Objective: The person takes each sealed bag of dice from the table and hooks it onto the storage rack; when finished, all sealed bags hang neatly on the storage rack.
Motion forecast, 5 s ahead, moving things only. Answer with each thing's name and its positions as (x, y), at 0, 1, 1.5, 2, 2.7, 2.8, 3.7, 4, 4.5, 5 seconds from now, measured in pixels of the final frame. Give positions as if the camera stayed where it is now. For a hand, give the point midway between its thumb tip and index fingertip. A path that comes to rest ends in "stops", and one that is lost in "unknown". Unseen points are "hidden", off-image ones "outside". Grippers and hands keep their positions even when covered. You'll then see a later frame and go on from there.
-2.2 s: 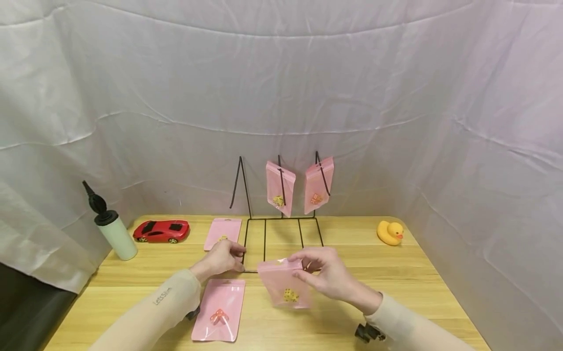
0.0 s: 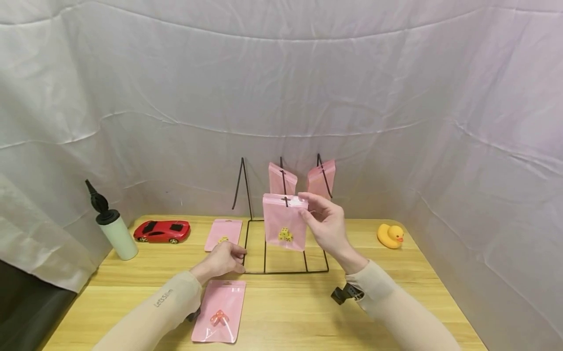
pink bag of yellow dice: (285, 222) (281, 204) (279, 199) stops
left hand: (248, 262) (248, 262) (248, 262) (248, 262) (249, 262) (248, 262) (223, 231) (222, 235) (213, 230) (213, 230)
right hand: (301, 203) (293, 187) (293, 184) (295, 195) (318, 231) (321, 235) (324, 254) stops

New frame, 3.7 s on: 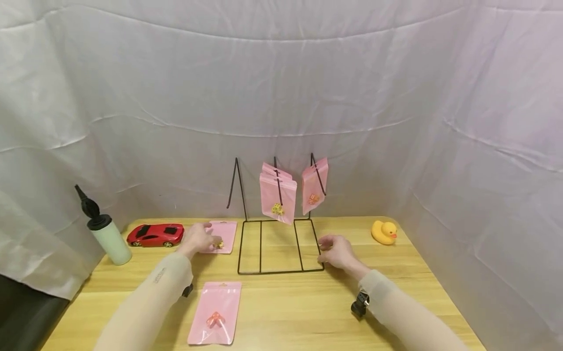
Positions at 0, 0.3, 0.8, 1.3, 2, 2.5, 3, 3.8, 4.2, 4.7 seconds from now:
pink bag of yellow dice: (221, 238) (220, 238) (218, 237) (216, 240) (203, 234) (199, 236) (211, 243) (222, 238) (225, 236) (228, 232)
left hand: (218, 232) (217, 236) (208, 232) (208, 232) (195, 230) (190, 233) (198, 238) (205, 237) (208, 232) (210, 229)

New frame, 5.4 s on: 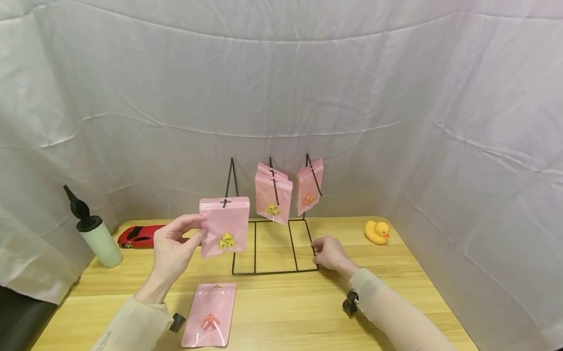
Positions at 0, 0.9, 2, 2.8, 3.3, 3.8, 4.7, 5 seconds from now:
pink bag of yellow dice: (225, 226) (227, 217) (227, 200) (230, 192) (230, 189) stops
left hand: (207, 225) (210, 213) (213, 196) (216, 189) (218, 187) (209, 196) (212, 288) (209, 292)

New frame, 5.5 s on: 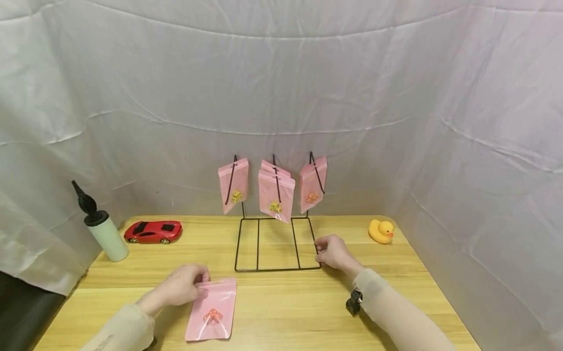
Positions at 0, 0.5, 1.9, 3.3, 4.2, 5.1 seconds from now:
pink bag of red dice: (212, 310) (213, 303) (218, 271) (225, 230) (227, 223) (229, 209)
left hand: (208, 292) (213, 274) (210, 253) (212, 214) (215, 206) (219, 193)

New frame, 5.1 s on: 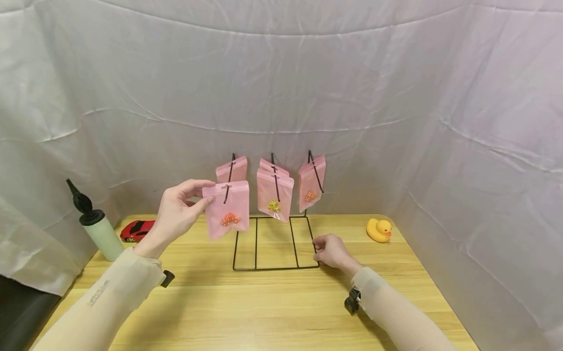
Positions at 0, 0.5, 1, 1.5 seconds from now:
pink bag of red dice: (227, 209) (233, 202) (231, 198) (230, 193)
left hand: (217, 192) (222, 185) (220, 180) (219, 175)

